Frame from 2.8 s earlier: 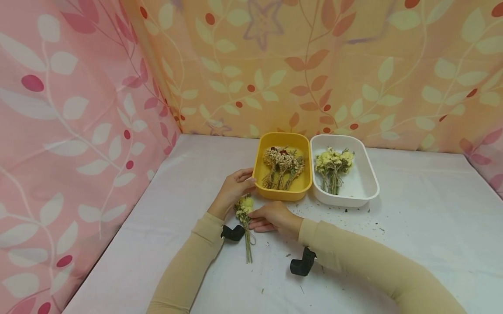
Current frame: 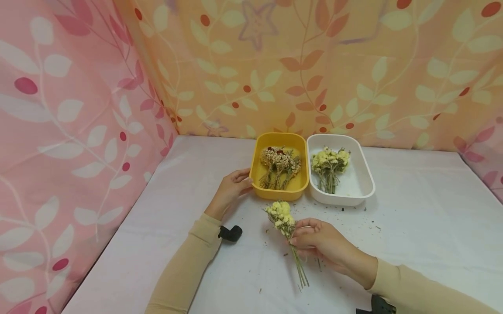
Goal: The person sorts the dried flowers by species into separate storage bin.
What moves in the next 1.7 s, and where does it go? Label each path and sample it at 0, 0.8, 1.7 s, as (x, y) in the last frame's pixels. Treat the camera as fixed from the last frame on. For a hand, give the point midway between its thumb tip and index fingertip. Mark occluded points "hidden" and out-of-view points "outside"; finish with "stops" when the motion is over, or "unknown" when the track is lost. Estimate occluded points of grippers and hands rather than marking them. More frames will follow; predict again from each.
bunch of pale yellow dried flowers: (287, 232) (311, 198) (334, 161)
right hand: (291, 234) (313, 201) (334, 163)

